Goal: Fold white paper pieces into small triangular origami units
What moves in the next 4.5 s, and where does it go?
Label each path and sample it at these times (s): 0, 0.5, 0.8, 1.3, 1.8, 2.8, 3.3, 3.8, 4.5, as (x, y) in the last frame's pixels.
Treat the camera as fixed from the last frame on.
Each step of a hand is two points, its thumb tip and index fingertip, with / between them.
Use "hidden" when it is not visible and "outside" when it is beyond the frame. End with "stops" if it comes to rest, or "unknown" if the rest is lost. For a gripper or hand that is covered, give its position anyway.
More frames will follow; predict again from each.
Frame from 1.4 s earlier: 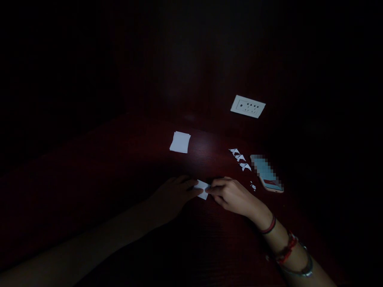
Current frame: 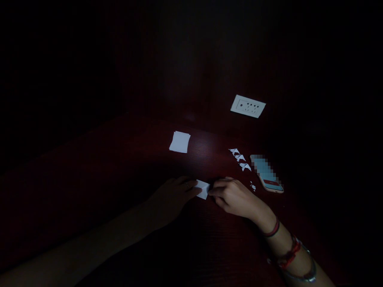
left hand: (183, 197)/(201, 191) (183, 198)/(202, 192) (185, 198)/(202, 192) (184, 196)/(201, 191) (191, 198)/(202, 193) (190, 198)/(202, 191) (190, 199)/(201, 190) (184, 201)/(201, 192) (186, 201)/(201, 191)
right hand: (216, 198)/(208, 197) (216, 196)/(205, 193) (216, 196)/(207, 195) (214, 194)/(208, 190) (213, 192)/(208, 191) (211, 197)/(206, 192) stops

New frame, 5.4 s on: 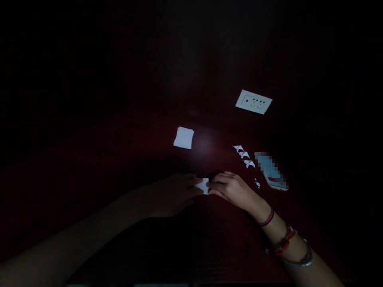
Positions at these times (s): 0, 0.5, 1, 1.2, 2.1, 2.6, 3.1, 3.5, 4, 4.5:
left hand: (193, 202)/(205, 193) (192, 202)/(206, 192) (192, 201)/(204, 189) (193, 201)/(205, 188) (194, 196)/(207, 186) stops
right hand: (211, 194)/(208, 189) (211, 190)/(206, 187) (211, 181)/(208, 183) (210, 180)/(208, 182) (212, 181)/(210, 179) (212, 181)/(211, 184) (210, 182)/(211, 184) (211, 182)/(211, 184) (213, 179)/(212, 181) (217, 187)/(207, 187)

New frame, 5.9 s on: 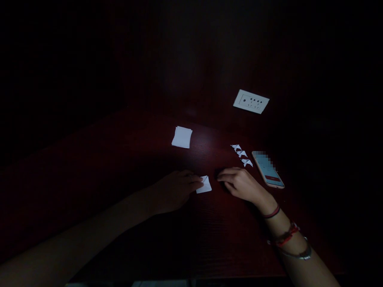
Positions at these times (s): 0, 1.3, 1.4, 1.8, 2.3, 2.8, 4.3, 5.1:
left hand: (190, 192)/(205, 186) (188, 188)/(206, 184) (188, 186)/(205, 183) (190, 185)/(205, 185) (187, 184)/(205, 184) (188, 184)/(205, 183) (185, 184)/(207, 184) (195, 191)/(199, 184)
right hand: (225, 182)/(214, 182) (220, 186)/(205, 185) (220, 187)/(205, 185) (219, 187)/(203, 186) (218, 187)/(202, 186) (217, 187)/(202, 186) (219, 185)/(205, 180) (211, 191)/(205, 182)

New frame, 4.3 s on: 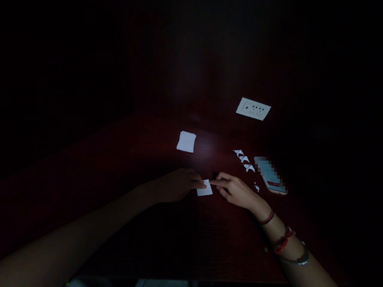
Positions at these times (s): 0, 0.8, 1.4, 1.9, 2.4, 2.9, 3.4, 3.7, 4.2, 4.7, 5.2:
left hand: (189, 186)/(209, 187) (199, 193)/(202, 187) (199, 203)/(208, 192) (194, 209)/(208, 192) (195, 204)/(207, 189) (195, 201)/(206, 189) (195, 200)/(206, 185) (197, 199)/(206, 187) (198, 199)/(207, 188) stops
right hand: (221, 188)/(207, 183) (213, 194)/(208, 185) (212, 190)/(209, 187) (212, 188)/(214, 186) (215, 188)/(210, 188) (215, 192)/(208, 194) (215, 194)/(206, 196) (215, 192)/(208, 195) (215, 190)/(208, 190) (221, 190)/(218, 193) (217, 197)/(210, 195)

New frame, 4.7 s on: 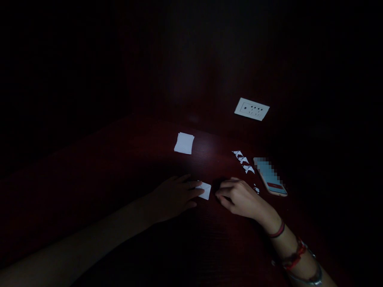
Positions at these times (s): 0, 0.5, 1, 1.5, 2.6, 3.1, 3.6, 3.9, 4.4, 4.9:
left hand: (197, 204)/(204, 192) (196, 203)/(206, 192) (196, 203)/(205, 191) (196, 201)/(205, 191) (195, 201)/(204, 191) (196, 199)/(204, 188) (201, 194)/(199, 188) (199, 192)/(198, 188) (202, 194)/(204, 192) (200, 189)/(205, 183)
right hand: (219, 196)/(216, 199) (215, 203)/(208, 201) (213, 204)/(208, 199) (214, 202)/(206, 194) (215, 197)/(210, 195) (215, 200)/(208, 195) (212, 195)/(206, 194) stops

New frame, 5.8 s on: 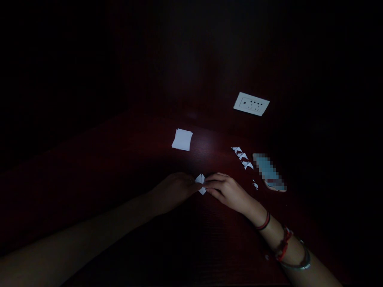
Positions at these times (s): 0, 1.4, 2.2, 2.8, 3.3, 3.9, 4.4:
left hand: (192, 192)/(201, 189) (198, 190)/(205, 179) (198, 191)/(210, 181) (195, 191)/(202, 189) stops

